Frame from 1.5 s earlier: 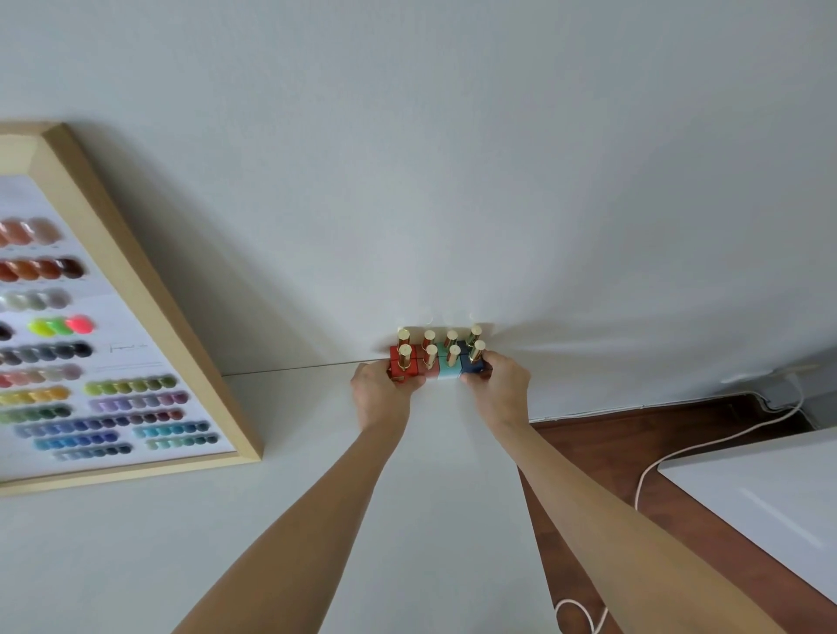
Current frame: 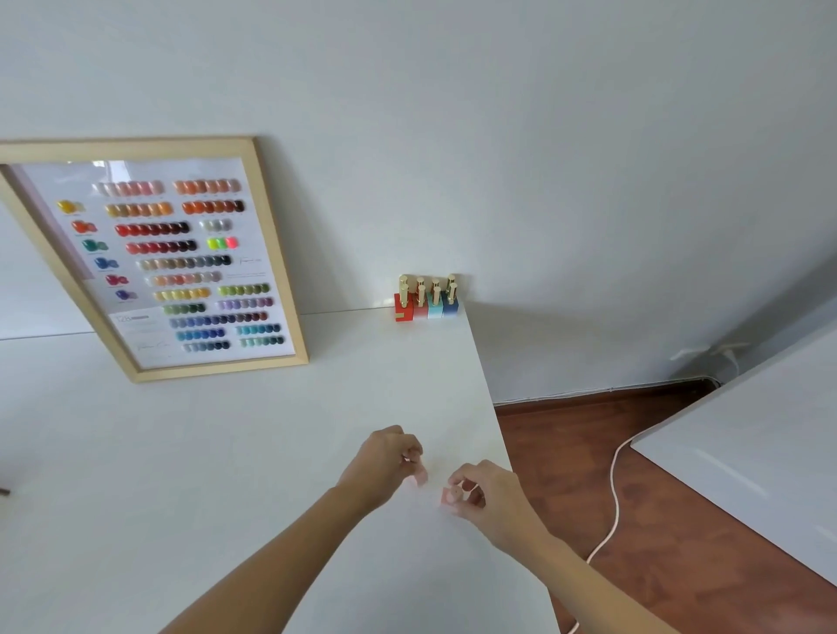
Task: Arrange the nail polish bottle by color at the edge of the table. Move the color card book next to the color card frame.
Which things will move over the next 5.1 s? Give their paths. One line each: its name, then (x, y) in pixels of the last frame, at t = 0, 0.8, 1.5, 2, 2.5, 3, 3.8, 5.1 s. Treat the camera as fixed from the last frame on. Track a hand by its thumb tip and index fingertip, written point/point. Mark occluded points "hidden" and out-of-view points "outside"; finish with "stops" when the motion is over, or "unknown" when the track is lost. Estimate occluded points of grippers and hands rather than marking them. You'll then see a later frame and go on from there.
pale pink nail polish bottle: (417, 472) (368, 337) (382, 305) (385, 300) stops
pale pink nail polish bottle: (451, 497) (410, 364) (388, 318) (377, 315) (387, 311) stops
left hand: (413, 460)/(418, 457) (361, 329)/(361, 330) (381, 302)/(378, 301) (384, 327)/(377, 321) (382, 314)/(384, 320) (384, 317)/(381, 318) (305, 341)/(292, 316) outside
right hand: (450, 499)/(450, 491) (427, 358)/(422, 356) (402, 313)/(394, 313) (391, 306)/(386, 302) (455, 313)/(460, 297) (454, 313)/(452, 304) (389, 328)/(387, 317) outside

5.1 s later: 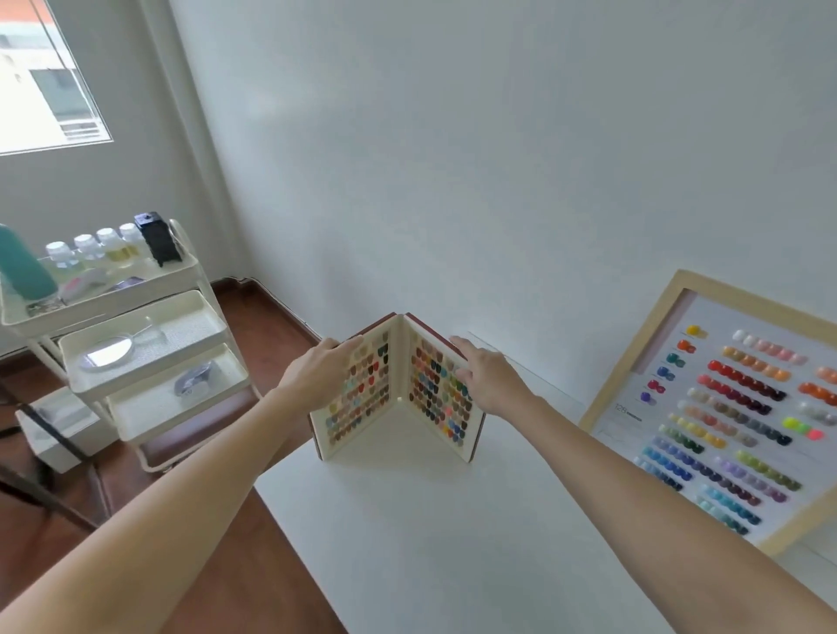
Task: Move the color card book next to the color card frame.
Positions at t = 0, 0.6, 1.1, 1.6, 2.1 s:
maroon color card book: (399, 382) (417, 344) (480, 310) (506, 302) (508, 305)
left hand: (342, 370)/(361, 339) (355, 337)/(389, 315) (432, 297)/(461, 286) (464, 288)/(492, 278) (467, 292)/(493, 281)
right hand: (459, 366)/(453, 335) (519, 361)/(471, 326) (579, 329)/(541, 297) (597, 318)/(570, 286) (597, 329)/(578, 289)

